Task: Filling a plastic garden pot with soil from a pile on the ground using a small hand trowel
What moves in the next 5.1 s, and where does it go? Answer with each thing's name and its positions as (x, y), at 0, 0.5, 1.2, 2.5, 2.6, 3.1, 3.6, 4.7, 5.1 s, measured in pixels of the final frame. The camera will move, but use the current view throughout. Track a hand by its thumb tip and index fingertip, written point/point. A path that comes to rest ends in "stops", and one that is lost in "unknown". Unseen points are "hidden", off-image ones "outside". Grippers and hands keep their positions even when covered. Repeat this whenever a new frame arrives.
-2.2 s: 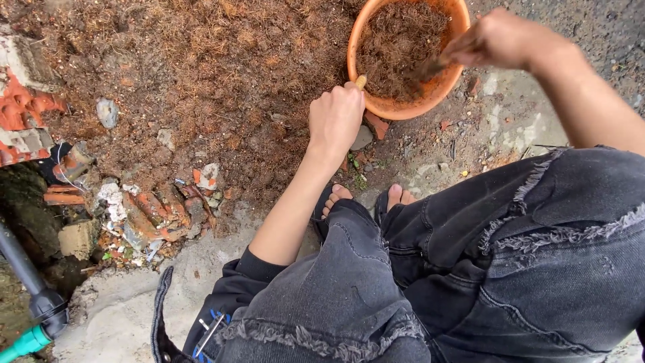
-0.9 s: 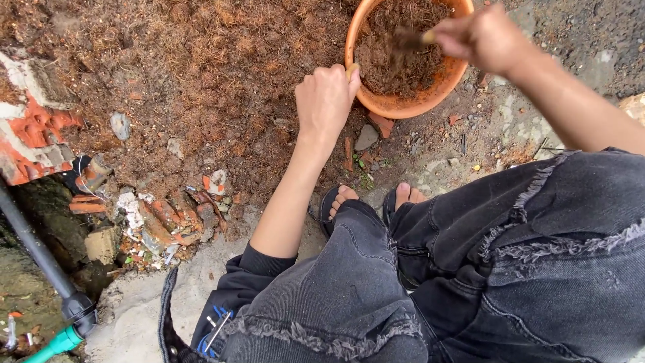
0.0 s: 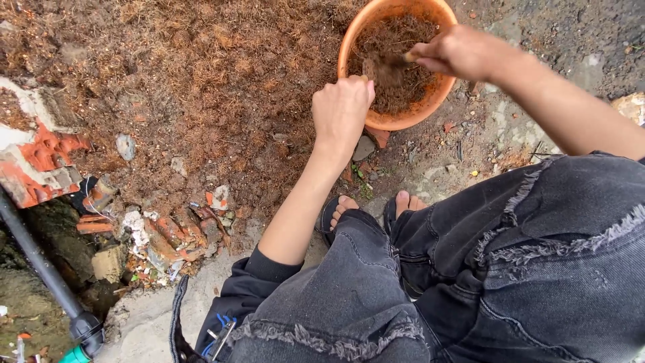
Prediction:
small dark-bladed trowel with wooden handle: (405, 57) (424, 58) (406, 73) (409, 52) (396, 68) (425, 44) (412, 80) (412, 66) (413, 54)
small soil-caked trowel with wooden handle: (365, 77) (358, 79) (351, 80) (352, 82) stops
left hand: (362, 80)/(355, 93) (349, 86)/(346, 92) (350, 85)/(343, 90) (349, 92)/(345, 96) (348, 90)/(345, 95) (350, 90)/(344, 94) (351, 86)/(344, 98) (354, 85)/(345, 91) (353, 91)/(348, 94)
right hand: (418, 62)/(414, 57) (432, 65)/(427, 59) (417, 80)/(413, 74) (415, 59)/(425, 68) (407, 72)/(414, 78) (435, 43)/(445, 65) (425, 87)/(422, 79) (422, 70)/(420, 65) (425, 59)/(429, 62)

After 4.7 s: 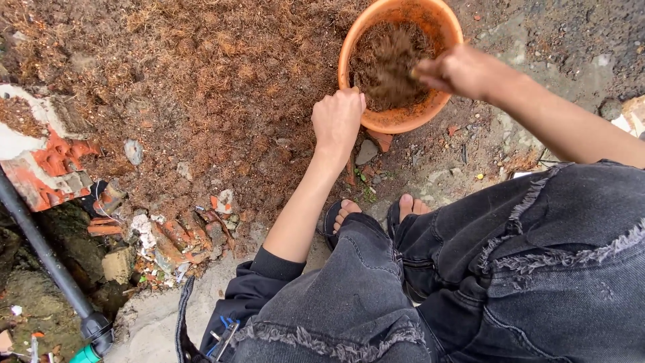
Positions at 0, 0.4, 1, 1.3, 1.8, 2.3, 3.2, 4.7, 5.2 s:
small dark-bladed trowel with wooden handle: (413, 73) (414, 61) (424, 52) (428, 68) (425, 44) (433, 36) (428, 55) (436, 69) (434, 50)
right hand: (422, 77)/(421, 72) (426, 66)/(430, 68) (430, 60)/(436, 60) (441, 74)/(435, 68) (435, 53)/(445, 55) (438, 45)/(440, 42) (438, 60)/(439, 58) (448, 59)/(449, 74) (434, 49)/(439, 54)

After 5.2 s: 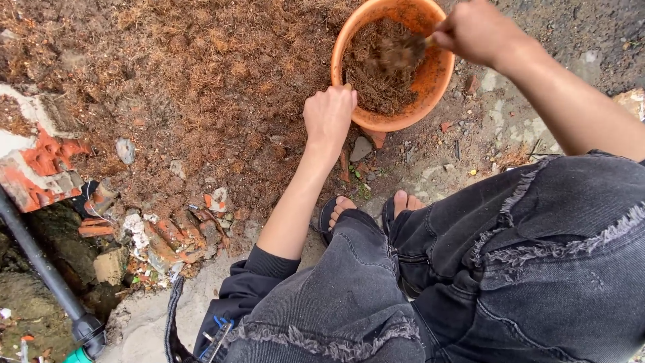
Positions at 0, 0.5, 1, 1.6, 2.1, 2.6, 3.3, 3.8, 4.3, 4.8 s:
small dark-bladed trowel with wooden handle: (423, 43) (414, 47) (412, 64) (422, 52) (405, 85) (408, 61) (407, 59) (402, 60) (427, 15) (417, 78)
small soil-caked trowel with wooden handle: (348, 87) (347, 85) (346, 86) (347, 87) (350, 89) (352, 89) (355, 86) (358, 96) (348, 89) (362, 78)
left hand: (350, 91)/(340, 97) (350, 91)/(341, 97) (349, 92)/(340, 96) (348, 94)/(339, 96) (350, 103)/(344, 104) (357, 95)/(348, 105) (358, 90)/(348, 108) (355, 109)/(352, 114) (352, 90)/(344, 103) (349, 92)/(350, 95)
right hand: (424, 42)/(429, 47) (419, 51)/(421, 46) (419, 63)/(429, 65) (431, 63)/(433, 55) (416, 82)/(414, 80) (417, 68)/(421, 64) (418, 68)/(416, 56) (410, 63)/(419, 68) (441, 32)/(442, 29) (427, 88)/(422, 78)

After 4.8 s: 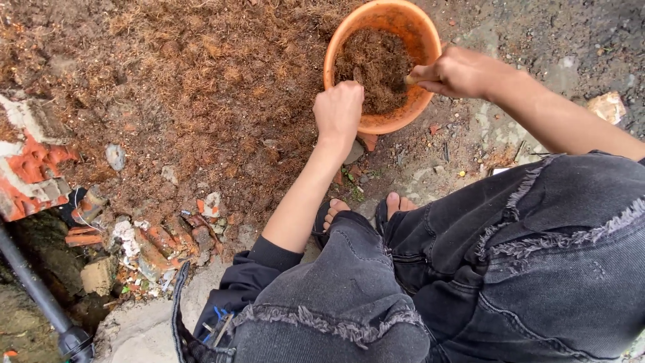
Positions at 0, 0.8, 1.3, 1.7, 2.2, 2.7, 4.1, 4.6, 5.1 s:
small dark-bladed trowel with wooden handle: (408, 81) (402, 59) (412, 57) (416, 69) (408, 80) (399, 71) (397, 75) (400, 35) (419, 38)
small soil-caked trowel with wooden handle: (355, 82) (350, 92) (334, 75) (333, 60) (358, 66) (350, 98) hidden (365, 83) (354, 56)
left hand: (343, 95)/(344, 98) (343, 105)/(345, 108) (331, 79)/(324, 95) (333, 62)/(322, 81) (355, 73)/(355, 93) (355, 112)/(351, 121) (341, 82)/(346, 89) (363, 96)/(366, 111) (354, 62)/(355, 75)
right hand: (418, 91)/(412, 81) (409, 67)/(410, 63) (420, 65)/(425, 65) (423, 67)/(435, 73) (410, 84)/(429, 91) (399, 75)/(422, 87) (407, 84)/(425, 80) (401, 42)/(423, 50) (418, 46)/(431, 50)

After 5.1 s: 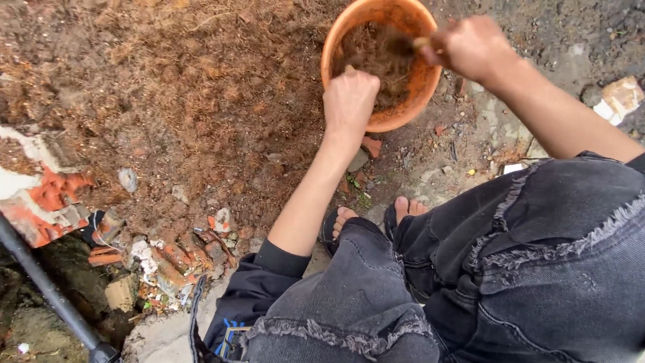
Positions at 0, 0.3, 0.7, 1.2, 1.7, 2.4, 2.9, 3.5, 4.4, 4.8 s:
small dark-bladed trowel with wooden handle: (415, 44) (398, 67) (369, 81) (385, 78) (406, 96) (383, 44) (391, 104) (387, 79) (394, 72) (416, 80)
small soil-caked trowel with wooden handle: (350, 69) (345, 101) (325, 100) (324, 100) (350, 101) (344, 118) (332, 98) (337, 109) (331, 116) (343, 106)
left hand: (350, 75)/(352, 87) (346, 112)/(350, 122) (325, 105)/(323, 112) (327, 104)/(321, 108) (351, 120)/(355, 123) (347, 126)/(339, 123) (336, 105)/(330, 112) (333, 123)/(336, 127) (332, 116)/(326, 130) (343, 120)/(345, 126)
right hand: (415, 53)/(429, 56) (403, 70)/(416, 71) (378, 88)/(380, 73) (390, 83)/(393, 78) (415, 97)/(414, 95) (386, 51)/(383, 49) (406, 107)/(401, 101) (396, 81)/(400, 86) (403, 55)/(409, 77) (421, 65)/(425, 84)

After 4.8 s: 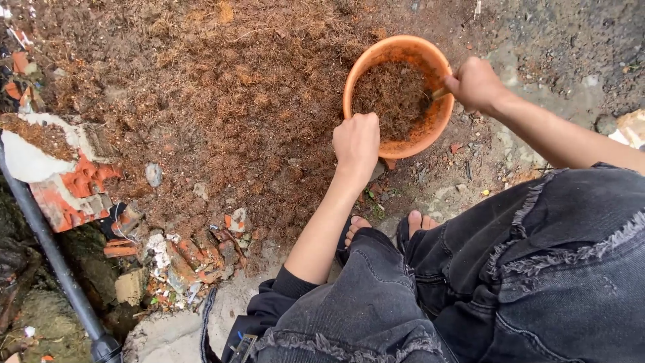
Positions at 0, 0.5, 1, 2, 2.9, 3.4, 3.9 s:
small dark-bladed trowel with wooden handle: (436, 95) (403, 92) (419, 96) (426, 108) (414, 114) (433, 105) (435, 100)
small soil-caked trowel with wooden handle: (367, 115) (364, 117) (364, 105) (385, 113) (371, 118) (363, 123) (380, 122)
left hand: (366, 127)/(367, 133) (362, 119)/(355, 137) (366, 112)/(360, 122) (385, 118)/(377, 125) (372, 130)/(371, 135) (365, 135)/(366, 144) (384, 125)/(384, 145)
right hand: (442, 81)/(445, 98) (415, 78)/(427, 101) (429, 106)/(425, 104) (441, 111)/(440, 107) (424, 118)/(424, 113) (445, 106)/(446, 103) (442, 87)/(444, 104)

